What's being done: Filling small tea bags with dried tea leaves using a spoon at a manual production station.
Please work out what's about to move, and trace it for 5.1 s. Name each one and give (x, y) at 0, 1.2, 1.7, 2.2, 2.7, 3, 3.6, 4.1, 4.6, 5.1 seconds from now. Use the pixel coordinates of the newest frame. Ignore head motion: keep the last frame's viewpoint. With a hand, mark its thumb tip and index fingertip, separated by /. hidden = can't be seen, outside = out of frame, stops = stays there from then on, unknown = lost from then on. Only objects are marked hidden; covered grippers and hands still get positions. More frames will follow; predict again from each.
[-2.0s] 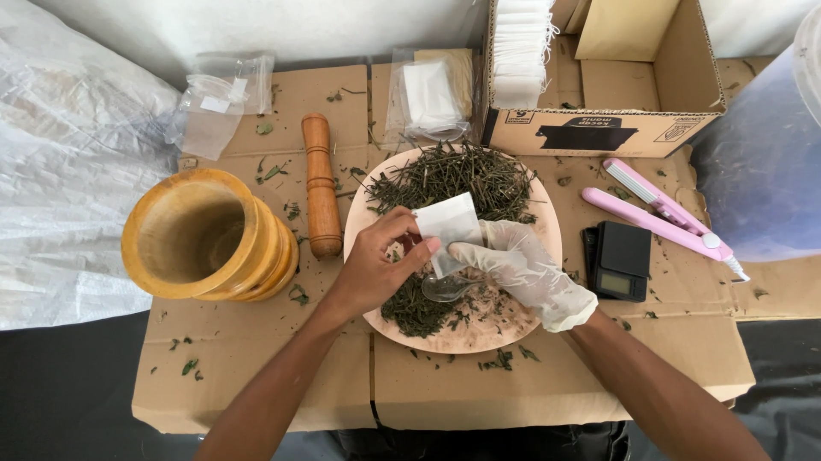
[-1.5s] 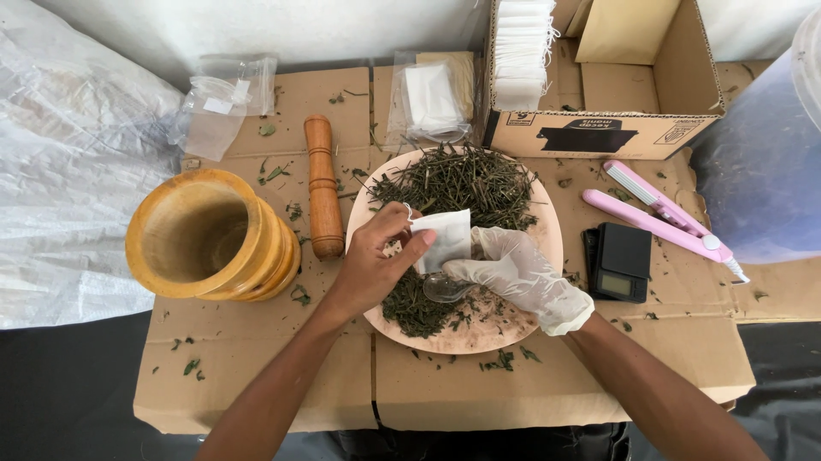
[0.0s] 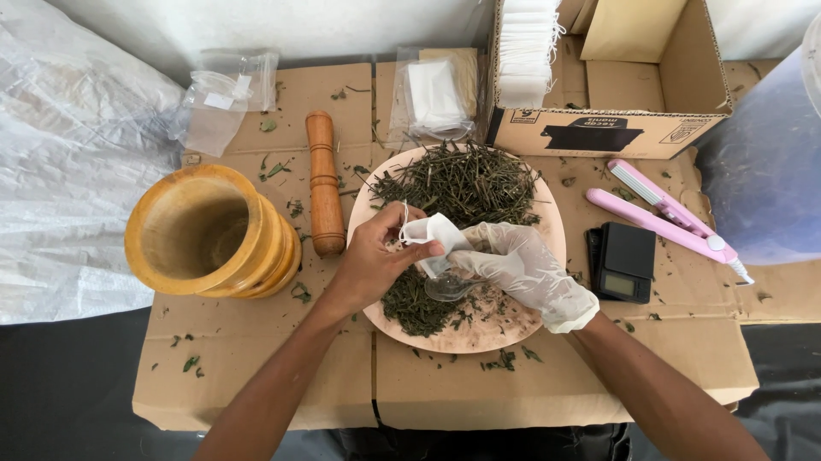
white filled tea bag: (436, 241) (437, 218) (441, 220) (450, 232) (453, 224) (455, 217) (462, 222) (466, 225) (472, 228) (512, 210)
left hand: (437, 242)/(428, 236) (431, 231)/(436, 218) (437, 235)/(442, 219) (445, 239)/(450, 227) (449, 248)/(451, 237) (445, 239)/(443, 242) (448, 246)/(445, 248) (452, 252)/(448, 252) (448, 251)/(446, 254) (444, 245)/(445, 249)
right hand: (449, 271)/(449, 256) (631, 271)/(604, 233) (637, 284)/(611, 253) (493, 250)/(487, 209) (454, 250)/(455, 228) (453, 264)/(456, 240) (454, 275)/(459, 248) (441, 279)/(448, 245) (457, 237)/(468, 217) (528, 202)/(537, 186)

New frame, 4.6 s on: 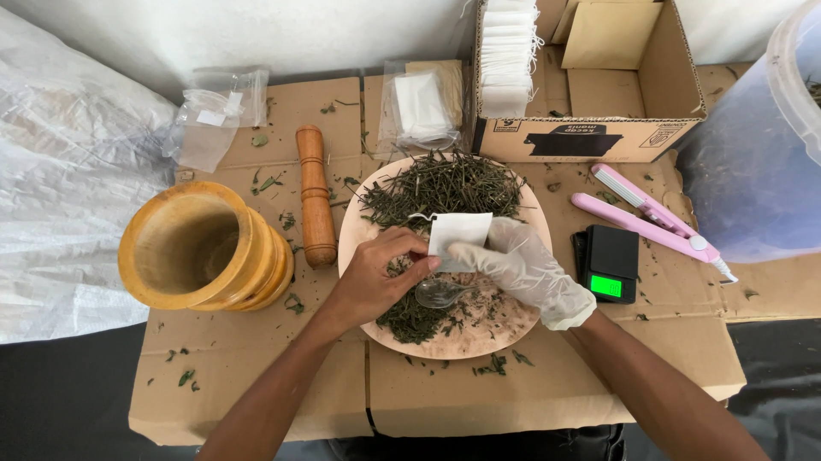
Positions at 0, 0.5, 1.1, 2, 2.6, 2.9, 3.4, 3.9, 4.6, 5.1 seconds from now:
white filled tea bag: (459, 238) (498, 220) (620, 234) (615, 233) (652, 198) (604, 107) (526, 81) (522, 97) (534, 92) (526, 105)
left hand: (436, 261)/(435, 264) (431, 256)/(433, 259) (426, 251)/(430, 249) (423, 244)/(430, 239) (419, 239)/(428, 228) (464, 199)/(478, 184) (519, 86)/(515, 29) (505, 99)/(504, 89) (499, 91)/(502, 69) (477, 87)/(493, 92)
right hand: (444, 248)/(455, 228) (512, 211)/(520, 196) (662, 208)/(714, 187) (644, 222)/(674, 218) (677, 175)/(710, 149) (613, 76)/(625, 55) (545, 63)/(553, 65) (547, 118)/(544, 97) (549, 120)/(559, 115) (551, 99)/(566, 103)

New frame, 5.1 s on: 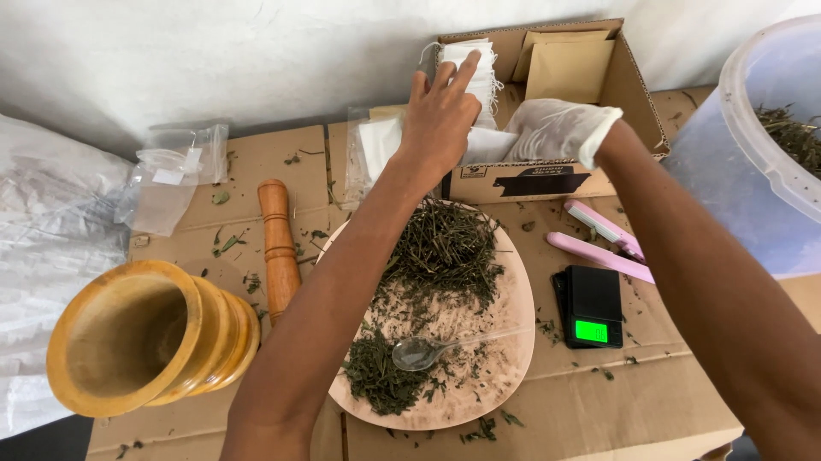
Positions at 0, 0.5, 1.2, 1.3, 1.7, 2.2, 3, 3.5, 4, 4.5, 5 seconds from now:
white filled tea bag: (489, 146) (474, 150) (461, 154) (463, 154) (463, 154) (477, 145) (478, 150) (467, 157) stops
left hand: (439, 130)/(455, 135) (443, 129)/(459, 133) (445, 131)/(460, 133) (448, 132)/(459, 135) (449, 127)/(466, 120) (441, 140)/(449, 138) (443, 142)/(453, 135) (462, 124)/(458, 105) (374, 189)/(381, 173) (374, 165)/(382, 161) (371, 154)/(381, 155)
right hand: (514, 139)/(528, 143) (499, 152)/(513, 151) (484, 155)/(496, 150) (483, 155)/(497, 153) (482, 153)/(494, 152) (499, 156)/(518, 154) (490, 159)/(514, 160) (494, 113)/(537, 115) (443, 203)/(437, 188) (401, 165)/(400, 159) (371, 158)/(398, 134)

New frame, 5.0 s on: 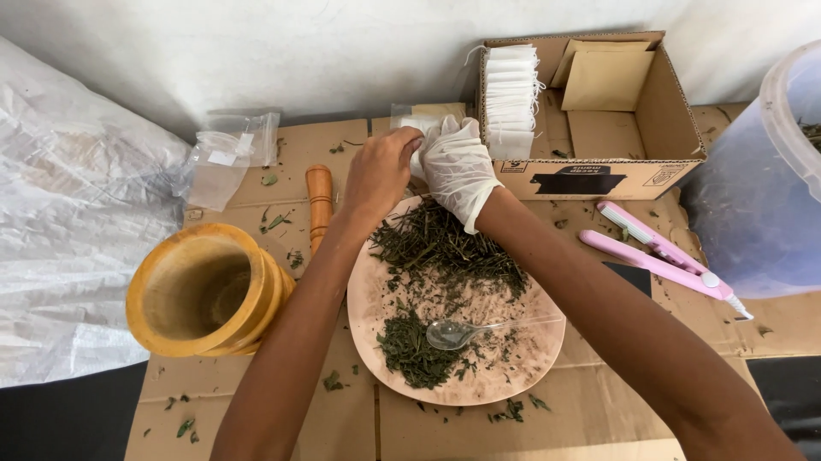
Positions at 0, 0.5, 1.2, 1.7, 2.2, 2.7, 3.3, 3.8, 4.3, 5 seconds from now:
white empty tea bag: hidden (415, 143) (432, 147) (484, 185) (491, 266) (475, 275) (462, 264) (463, 271) (465, 269) (470, 289)
left hand: (416, 140)/(425, 143) (412, 169)/(424, 120) (431, 168)/(428, 130) (442, 212)/(450, 212) (462, 282)/(463, 273) (471, 288)/(474, 280) (481, 298)/(478, 295) (466, 285)/(465, 289) (464, 281)/(461, 292) (463, 282)/(471, 277)
right hand: (412, 147)/(438, 127) (429, 149)/(435, 129) (448, 134)/(452, 135) (511, 196)/(518, 193) (479, 291)/(482, 277) (486, 299)/(484, 278) (469, 302)/(478, 284) (481, 297)/(482, 279) (465, 300)/(479, 308) (468, 311)/(472, 292)

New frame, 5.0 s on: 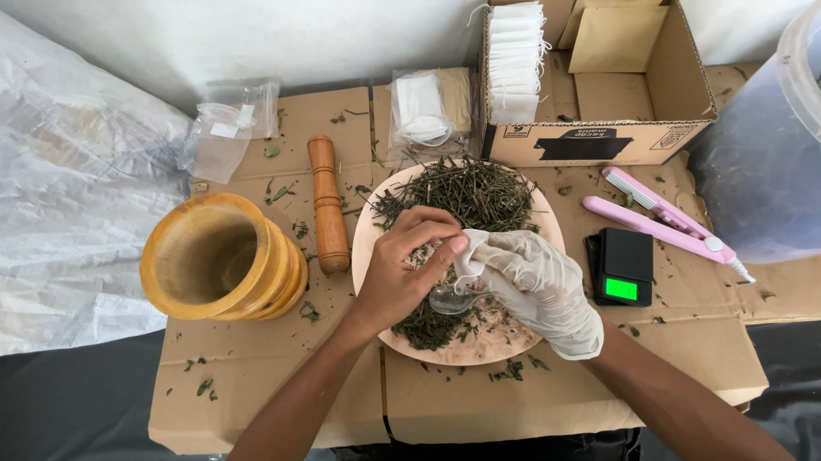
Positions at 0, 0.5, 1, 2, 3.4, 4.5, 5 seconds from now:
white empty tea bag: (471, 254) (460, 260) (463, 262) (462, 259) (464, 261) (418, 221) (392, 235)
clear plastic spoon: (462, 297) (462, 297) (462, 297) (462, 297) (462, 297) (478, 295) (473, 223)
left hand: (463, 245)/(471, 241) (462, 240)/(473, 236) (466, 245)/(479, 245) (482, 279)/(468, 245) (492, 279)/(484, 229) (448, 231)/(440, 186) (417, 240)/(407, 199)
right hand: (470, 276)/(473, 257) (471, 289)/(466, 259) (475, 299)/(458, 259) (465, 308)/(476, 307) (477, 261)/(464, 253) (490, 301)/(500, 275) (475, 266)/(471, 243)

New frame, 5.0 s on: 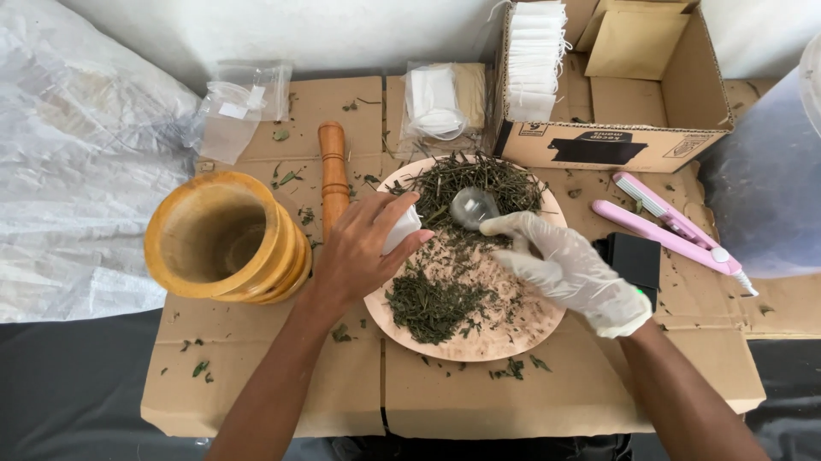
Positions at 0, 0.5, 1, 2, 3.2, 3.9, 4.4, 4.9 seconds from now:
white empty tea bag: (402, 229) (383, 211) (393, 214) (408, 230) (416, 239) stops
clear plastic spoon: (490, 220) (434, 253) (511, 178) (512, 210) (503, 235) (477, 250) (490, 272) (484, 281)
left hand: (427, 236)/(419, 194) (409, 212)/(397, 178) (418, 222)/(408, 186) (427, 244)/(422, 206) (442, 253)/(434, 210) (440, 252)/(435, 211) (441, 254)/(435, 212) (445, 253)/(441, 216)
right hand: (483, 266)/(481, 242) (435, 282)/(438, 272) (496, 220)/(497, 194) (552, 236)/(522, 211) (509, 228)/(502, 219) (494, 258)/(485, 250) (506, 250)/(502, 249) (490, 250)/(492, 259)

